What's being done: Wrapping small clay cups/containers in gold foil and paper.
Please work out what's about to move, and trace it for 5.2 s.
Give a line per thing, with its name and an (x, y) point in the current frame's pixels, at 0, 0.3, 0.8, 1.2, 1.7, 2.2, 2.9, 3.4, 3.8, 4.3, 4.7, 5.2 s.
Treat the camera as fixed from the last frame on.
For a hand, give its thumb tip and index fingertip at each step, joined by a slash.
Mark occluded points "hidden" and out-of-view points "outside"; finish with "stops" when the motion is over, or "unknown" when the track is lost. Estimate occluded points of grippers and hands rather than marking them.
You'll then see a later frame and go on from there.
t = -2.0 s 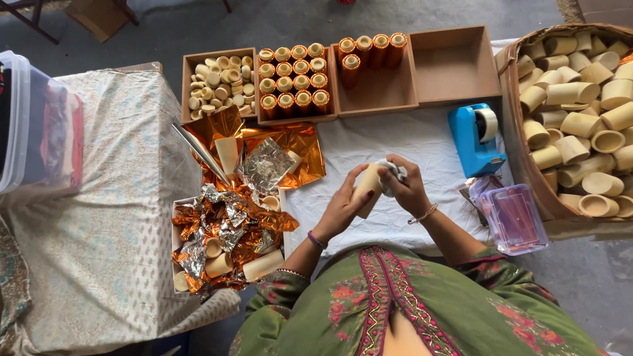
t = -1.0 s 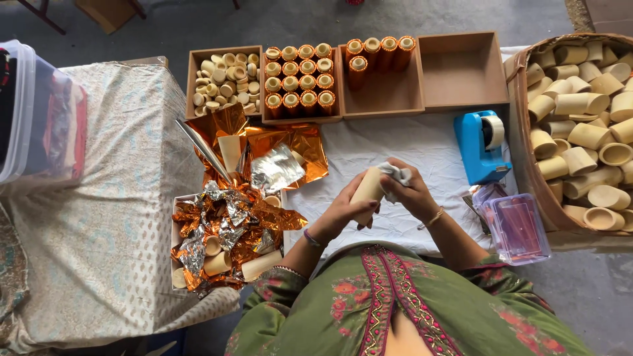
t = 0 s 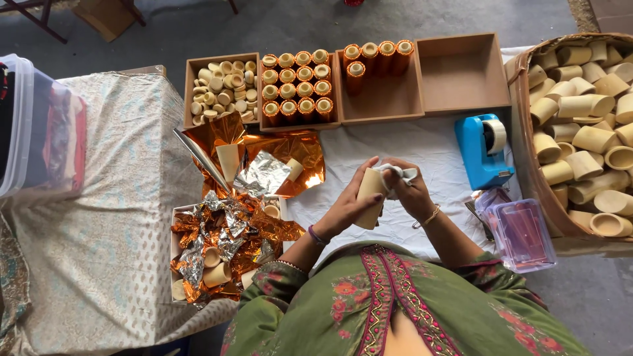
cream cylindrical cup: (370, 197) (351, 178) (347, 175) (347, 175) (356, 187) (359, 191) (381, 181) (358, 190) (361, 199) (359, 193) stops
small white wiping cloth: (398, 177) (393, 174) (361, 182) (364, 178) (369, 190) (373, 203) (385, 171) (371, 181) (376, 207) (376, 197) (365, 184) (367, 185)
left hand: (381, 198)/(375, 157) (353, 167)/(345, 159) (343, 168)/(343, 173) (336, 162)/(342, 172) (346, 164)/(349, 177) (339, 173)/(345, 173) (383, 198)/(375, 181) (341, 172)/(351, 176) (350, 191)/(356, 182) (349, 182)/(351, 176) (349, 172)/(351, 173) (352, 175)/(348, 177)
right hand: (387, 172)/(382, 172) (386, 180)/(383, 168) (355, 206)/(357, 165) (354, 205)/(355, 173) (358, 207)/(351, 175) (369, 204)/(362, 179) (398, 159)/(384, 165) (359, 207)/(362, 177) (366, 215)/(356, 185) (362, 213)/(359, 183) (360, 206)/(354, 179) (361, 211)/(359, 177)

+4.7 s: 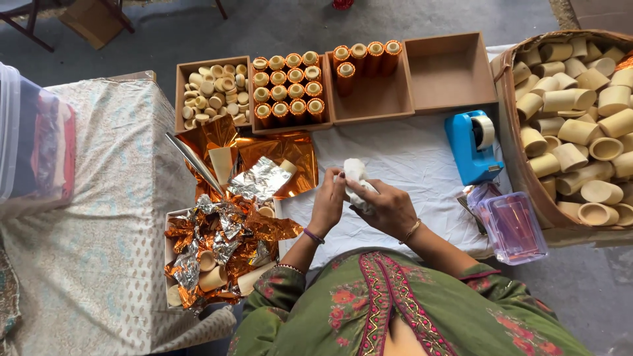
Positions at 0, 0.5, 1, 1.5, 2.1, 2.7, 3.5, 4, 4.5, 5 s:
cream cylindrical cup: (349, 189) (353, 189) (354, 186) (364, 187) (366, 182) (358, 186) (372, 197) stops
small white wiping cloth: (357, 184) (360, 185) (372, 196) (374, 204) (376, 202) (369, 178) (386, 173) (393, 173) stops
left hand: (341, 173)/(344, 174) (345, 176)/(340, 177) (339, 173)/(346, 175) (354, 176)/(357, 178) (357, 181)/(360, 175) (365, 193)/(357, 173) (380, 207)/(373, 173) (384, 204)/(371, 174) (382, 210)/(370, 179) (381, 211)/(369, 175)
right hand: (353, 207)/(346, 180) (355, 211)/(352, 177) (359, 205)/(354, 177) (369, 206)/(364, 175) (372, 197)/(363, 174) (376, 184)/(365, 173) (379, 152)/(384, 147) (385, 153)/(388, 150) (384, 163)/(388, 160) (378, 160)/(381, 158)

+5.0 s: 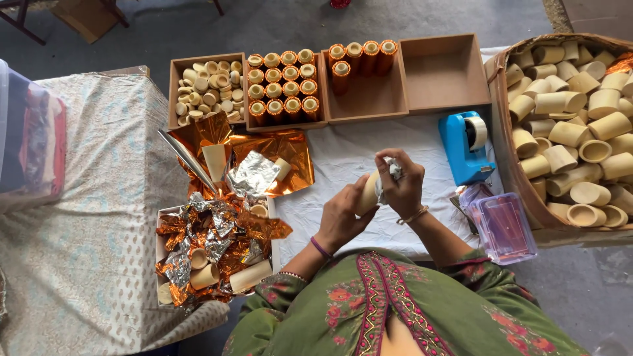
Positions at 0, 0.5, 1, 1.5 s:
small white wiping cloth: (389, 176) (387, 180) (382, 186) (383, 188)
left hand: (378, 210)/(367, 175) (382, 215)/(370, 182) (386, 221)/(376, 191) (383, 220)/(372, 192)
right hand: (377, 160)/(380, 157) (375, 167)/(378, 163) (366, 175)/(370, 175) (368, 173)/(370, 176)

